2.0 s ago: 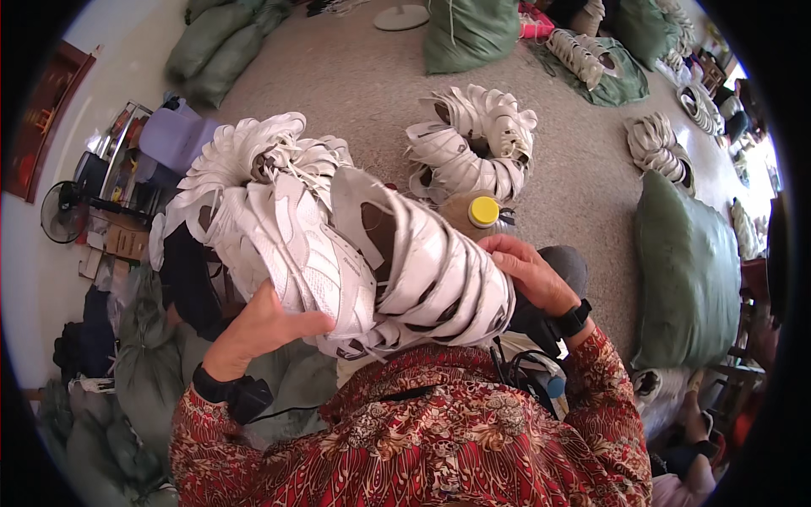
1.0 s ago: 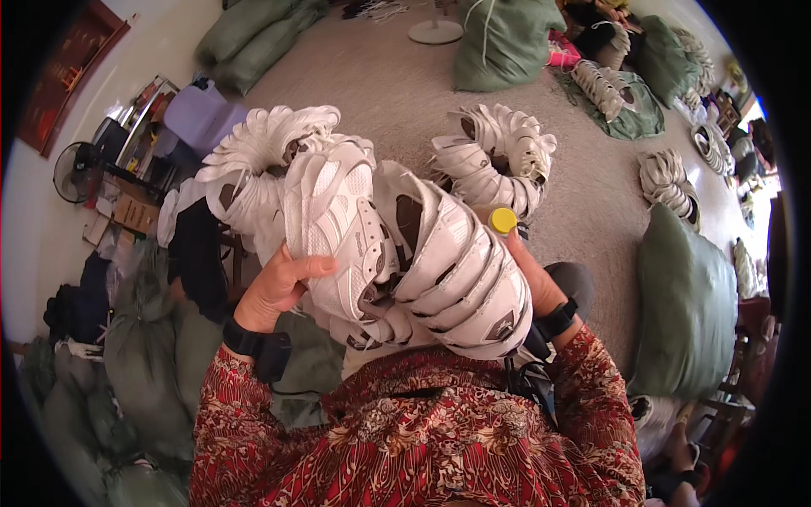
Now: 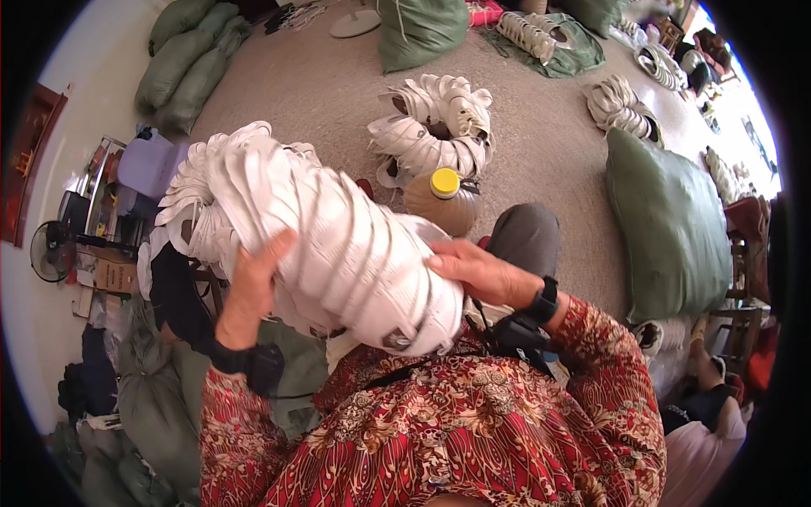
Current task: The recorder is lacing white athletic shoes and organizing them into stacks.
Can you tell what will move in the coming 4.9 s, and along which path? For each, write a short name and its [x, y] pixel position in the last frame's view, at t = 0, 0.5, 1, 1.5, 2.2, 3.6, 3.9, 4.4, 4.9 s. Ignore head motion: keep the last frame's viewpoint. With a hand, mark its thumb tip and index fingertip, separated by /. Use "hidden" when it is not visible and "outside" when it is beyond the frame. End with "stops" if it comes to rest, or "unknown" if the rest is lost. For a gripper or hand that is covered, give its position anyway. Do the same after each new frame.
long stack of unlaced white shoe uppers: [340, 247] [284, 181] [412, 243] [404, 232] [400, 224] [447, 192] [408, 179] [379, 187] [401, 199]
short stack of laced white shoe uppers: [339, 315] [339, 315] [339, 315] [339, 315] [339, 315] [339, 315] [339, 315] [339, 315] [437, 264]
left hand: [282, 226]/[287, 204] [169, 61]/[214, 45] [397, 177]/[412, 170] [315, 269]/[336, 204] [354, 219]/[352, 203] [453, 235]/[456, 188] [440, 141]/[432, 136] [384, 121]/[390, 119] [391, 159]/[383, 138]
right hand: [433, 258]/[409, 264] [348, 363]/[326, 292] [424, 356]/[400, 325] [505, 259]/[485, 251] [442, 265]/[438, 236] [436, 264]/[433, 270] [428, 244]/[430, 256] [394, 314]/[384, 305] [422, 319]/[406, 287]

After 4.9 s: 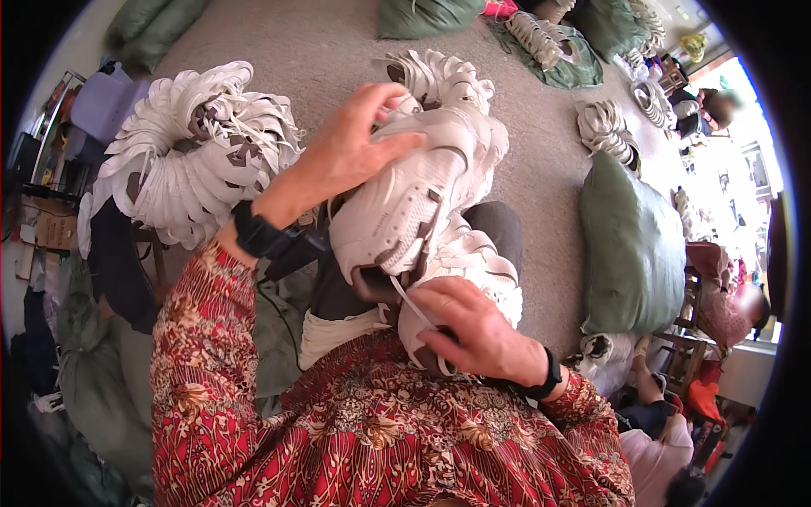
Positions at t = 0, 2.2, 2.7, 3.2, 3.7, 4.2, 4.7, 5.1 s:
long stack of unlaced white shoe uppers: [416, 188] [435, 173] [439, 167] [442, 172] [447, 158] [451, 182] [454, 163] [455, 182]
short stack of laced white shoe uppers: [463, 279] [398, 282] [400, 299] [438, 302] stops
left hand: [416, 139]/[404, 109] [409, 127]/[424, 151] [396, 153]/[414, 168] [427, 249]/[402, 197] [390, 236]/[383, 172] [368, 254]/[399, 207] [377, 250]/[381, 199] [370, 262]/[394, 242]
right hand: [429, 334]/[417, 299] [364, 287]/[363, 226] [410, 284]/[393, 264] [447, 255]/[441, 203] [440, 241]/[422, 179] [467, 254]/[451, 228] [427, 226]/[406, 199] [468, 263]/[455, 235]

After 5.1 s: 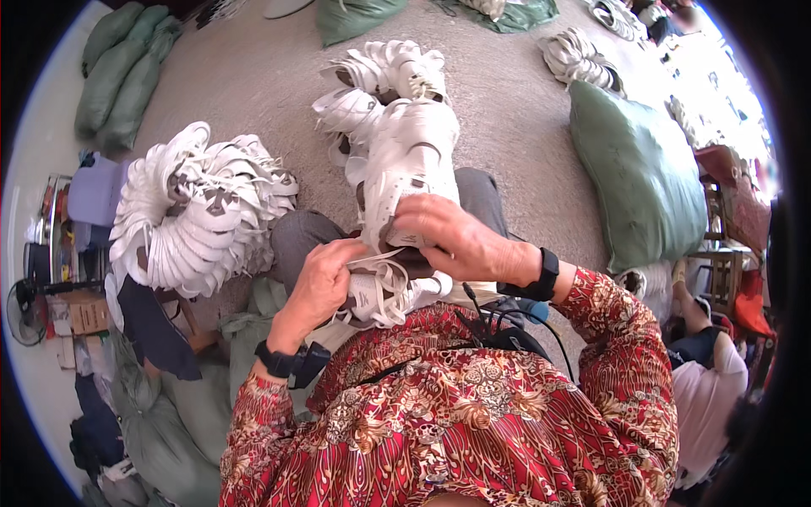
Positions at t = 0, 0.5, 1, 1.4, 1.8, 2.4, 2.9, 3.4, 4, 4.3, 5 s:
white shoelace: hidden hidden hidden hidden [478, 260] [469, 266] [595, 206] [409, 142] [510, 253] [480, 268] [450, 279]
left hand: [341, 264]/[359, 240] [374, 196]/[371, 162] [373, 217]/[373, 179] [455, 276]/[459, 264] [454, 273]/[450, 267] [459, 270]/[458, 269] [456, 276]/[463, 279] [158, 101]/[170, 102] [368, 284]/[361, 270] [425, 219]/[406, 200] [437, 242]/[423, 208]
right hand: [429, 240]/[403, 218] [490, 260]/[485, 256] [491, 254]/[493, 255] [493, 238]/[495, 238] [511, 255]/[509, 254] [482, 267]/[480, 264] [708, 155]/[698, 131] [609, 241]/[600, 259] [649, 204]/[640, 195] [483, 186]/[474, 189] [444, 207]/[443, 208]

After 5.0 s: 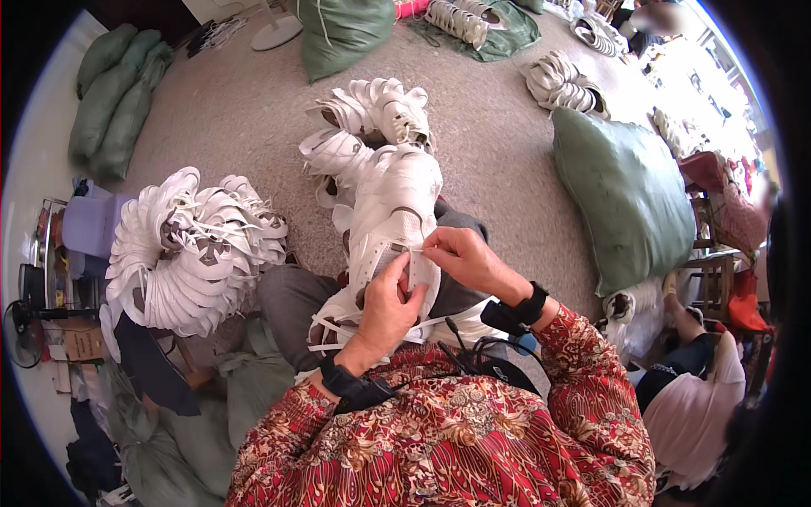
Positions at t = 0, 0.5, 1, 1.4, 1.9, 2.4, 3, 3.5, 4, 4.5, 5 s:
long stack of unlaced white shoe uppers: [397, 222] [394, 213] [391, 208] [393, 214] [402, 214] [416, 218] stops
white shoelace: [437, 319] [437, 318] [426, 316] [425, 315] [388, 268] [425, 234] [444, 231] [441, 238] [456, 290] [458, 270] [412, 256]
left hand: [424, 285]/[410, 253] [428, 284]/[416, 251] [411, 281]/[406, 261] [393, 266]/[394, 262] [367, 285]/[372, 300] [397, 289]/[418, 286] [431, 234]/[444, 224] [413, 307]/[417, 310] [402, 320]/[406, 326] [398, 284]/[398, 284] [387, 261]/[388, 257]
right hand: [430, 253]/[428, 253] [426, 250]/[423, 241] [411, 255]/[429, 248] [411, 265]/[420, 259] [412, 247]/[416, 232] [453, 186]/[438, 165] [419, 286]/[404, 300] [456, 262]/[449, 267] [504, 270]/[505, 270] [516, 252]/[517, 252] [431, 264]/[427, 255]

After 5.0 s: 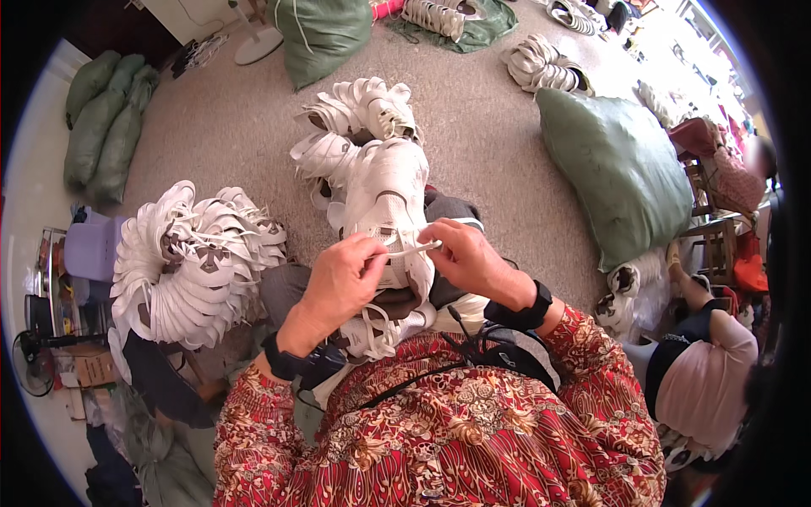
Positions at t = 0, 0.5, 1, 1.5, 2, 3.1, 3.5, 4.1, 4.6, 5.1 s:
long stack of unlaced white shoe uppers: [387, 209] [390, 201] [393, 202] [388, 208] [396, 200] [402, 202] [400, 203] [393, 204] [395, 195] [410, 191]
white shoelace: [408, 250] [400, 232] [396, 233] [391, 235] [397, 236] [391, 240] [388, 240] [392, 239] [453, 221] [459, 233]
left hand: [382, 257]/[383, 253] [379, 243]/[378, 237] [376, 217]/[364, 200] [373, 219]/[363, 205] [379, 249]/[394, 224] [383, 242]/[392, 214] [381, 241]/[390, 213] [374, 230]/[389, 211] [360, 216]/[378, 208] [362, 266]/[357, 238]
right hand: [428, 256]/[424, 248] [411, 238]/[413, 240] [407, 237]/[406, 238] [409, 238]/[409, 239] [407, 241]/[407, 242] [400, 242]/[400, 249] [399, 241]/[400, 244] [398, 246]/[403, 243] [386, 246]/[377, 226] [311, 238]/[312, 223]

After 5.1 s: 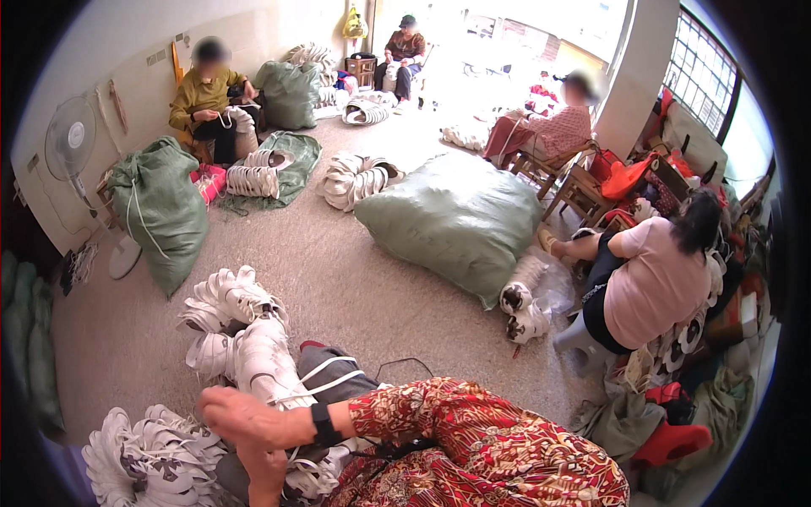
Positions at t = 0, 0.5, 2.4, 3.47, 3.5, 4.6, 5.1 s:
long stack of unlaced white shoe uppers: [272, 370] [272, 370] [265, 384] [267, 382] [268, 382] [265, 383] [271, 387]
white shoelace: [323, 378] [317, 369] [302, 381] [304, 380] [305, 381] [300, 381] [281, 400]
left hand: [273, 435]/[258, 417] [250, 425]/[255, 431] [261, 408]/[258, 401] [265, 421]/[251, 404] stops
right hand: [223, 431]/[218, 420] [268, 413]/[260, 404] [299, 420]/[293, 416] [298, 426]/[278, 415] [298, 426]/[278, 415] [285, 418]/[284, 412] [337, 481]/[342, 474]

